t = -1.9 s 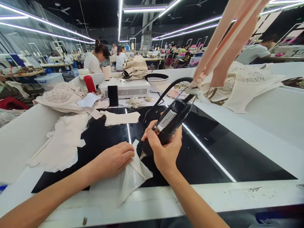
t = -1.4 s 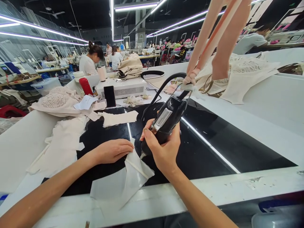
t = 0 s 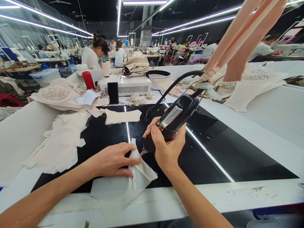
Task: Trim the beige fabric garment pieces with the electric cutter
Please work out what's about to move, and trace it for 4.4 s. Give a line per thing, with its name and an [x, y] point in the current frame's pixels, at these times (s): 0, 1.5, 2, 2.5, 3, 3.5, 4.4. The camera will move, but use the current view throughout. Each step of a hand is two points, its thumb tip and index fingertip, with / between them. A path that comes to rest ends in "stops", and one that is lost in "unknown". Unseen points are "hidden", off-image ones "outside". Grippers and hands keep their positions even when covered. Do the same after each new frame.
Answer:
black electric cutter: [172, 122] [188, 108] [188, 105] stops
beige fabric piece: [127, 181] [126, 178] [128, 172] [150, 171] [152, 171] [127, 142] [121, 117]
left hand: [135, 178]/[141, 161] [134, 153]/[137, 150] [137, 148]/[131, 146] [138, 159]/[126, 152] [138, 151]/[134, 149] [116, 126]/[110, 128] [105, 121]/[111, 122]
right hand: [150, 124]/[162, 120] [162, 117]/[180, 100] [152, 163]/[157, 136] [172, 161]/[153, 160] [144, 152]/[136, 153] [129, 139]/[134, 144] [135, 118]/[130, 118]

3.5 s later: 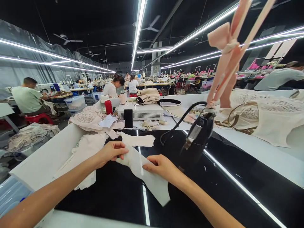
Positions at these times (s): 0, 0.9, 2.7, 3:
beige fabric piece: [142, 168] [135, 141] [133, 141] [136, 140]
left hand: [132, 150]/[125, 151] [120, 144]/[125, 145] [92, 144]/[89, 146] [83, 149]/[85, 150]
right hand: [143, 165]/[148, 172] [149, 144]/[143, 143] [141, 146]/[141, 142] [147, 143]/[143, 138]

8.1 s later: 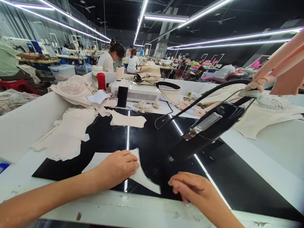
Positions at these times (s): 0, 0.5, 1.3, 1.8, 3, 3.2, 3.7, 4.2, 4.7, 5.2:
black electric cutter: [209, 130] [198, 127] [172, 122] [172, 122] [171, 121] [170, 121] [170, 121] [169, 122] [167, 122] [187, 125]
beige fabric piece: [121, 168] [123, 174] [122, 173] [121, 174] [118, 173] [118, 173] [119, 173] [118, 173] [117, 173] [116, 168]
left hand: [134, 169]/[136, 169] [144, 174]/[145, 175] [146, 178]/[146, 170] [146, 177]/[145, 171] [144, 174]/[143, 168] [145, 173]/[143, 167] [145, 175]/[145, 166] [146, 174]/[145, 166] [145, 174]/[144, 165] [136, 163]/[138, 159]
right hand: [169, 179]/[169, 188] [180, 135]/[197, 120] [160, 122]/[171, 123] [161, 124]/[169, 121] [162, 124]/[170, 122] [161, 125]/[169, 123] [159, 125]/[168, 120] [156, 126]/[168, 119] [153, 127]/[164, 122] [161, 128]/[175, 126]

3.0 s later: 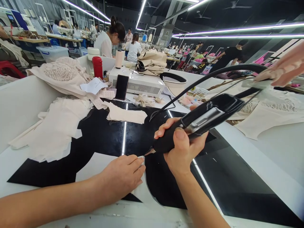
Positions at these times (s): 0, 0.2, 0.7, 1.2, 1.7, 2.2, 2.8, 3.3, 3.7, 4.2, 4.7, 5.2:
black electric cutter: [196, 125] [195, 125] [193, 124] [189, 125] [183, 126] [208, 128] [260, 179] [255, 179] [250, 173] [246, 166] [251, 169] [247, 169]
beige fabric piece: [114, 173] [114, 173] [115, 173] [114, 173] [113, 173] [112, 168] [109, 163] stops
left hand: [143, 175]/[142, 168] [144, 175]/[142, 167] [144, 176]/[144, 166] [145, 176]/[144, 166] [144, 175]/[143, 165] [134, 162]/[137, 157] [153, 187]/[154, 182] [153, 189]/[153, 184] [153, 191]/[151, 184] [152, 190]/[151, 184] [150, 189]/[151, 185] [149, 189]/[149, 186]
right hand: [174, 126]/[183, 121] [173, 127]/[182, 123] [170, 126]/[181, 120] [165, 126]/[181, 118] [161, 127]/[175, 122] [171, 130]/[189, 127] [214, 175]/[223, 151] [208, 176]/[222, 155] [205, 168]/[218, 151] [200, 161]/[218, 149] [204, 164]/[218, 152] [198, 163]/[216, 149]

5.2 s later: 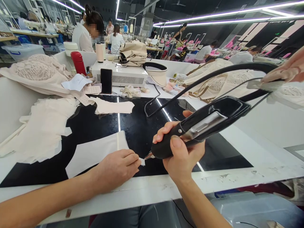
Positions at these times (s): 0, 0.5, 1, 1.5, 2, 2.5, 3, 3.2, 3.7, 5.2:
black electric cutter: [199, 128] [197, 127] [199, 126] [196, 127] [200, 131] [201, 131] [203, 127] [197, 125] [193, 122] [186, 129]
left hand: [139, 165]/[140, 164] [139, 166]/[140, 163] [139, 167]/[140, 162] [139, 166]/[141, 162] [138, 166]/[141, 160] [132, 164]/[135, 163] [131, 164]/[134, 164] stops
right hand: [168, 132]/[180, 119] [168, 131]/[179, 119] [168, 131]/[180, 119] [167, 130]/[179, 118] [168, 135]/[180, 121] [168, 136]/[180, 122] [170, 131]/[185, 115] [166, 129]/[180, 117] [161, 127]/[174, 116] [156, 133]/[169, 120]

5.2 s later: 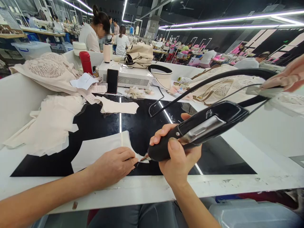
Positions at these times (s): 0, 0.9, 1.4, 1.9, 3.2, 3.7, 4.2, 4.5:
black electric cutter: [197, 131] [201, 133] [201, 133] [197, 131] [172, 115] [162, 114] [170, 114] [170, 114]
beige fabric piece: [106, 151] [106, 150] [106, 149] [115, 146] [114, 163] stops
left hand: [134, 163]/[138, 163] [134, 163]/[138, 161] [130, 152]/[134, 152] [122, 144]/[126, 143] [127, 158]/[133, 144] [125, 158]/[130, 146] [125, 157]/[126, 148] [124, 158]/[126, 148]
right hand: [166, 134]/[179, 122] [171, 134]/[184, 123] [170, 133]/[186, 121] [167, 132]/[182, 125] [150, 116]/[160, 113] [141, 118]/[153, 112] [149, 116]/[158, 113] [149, 116]/[157, 113]

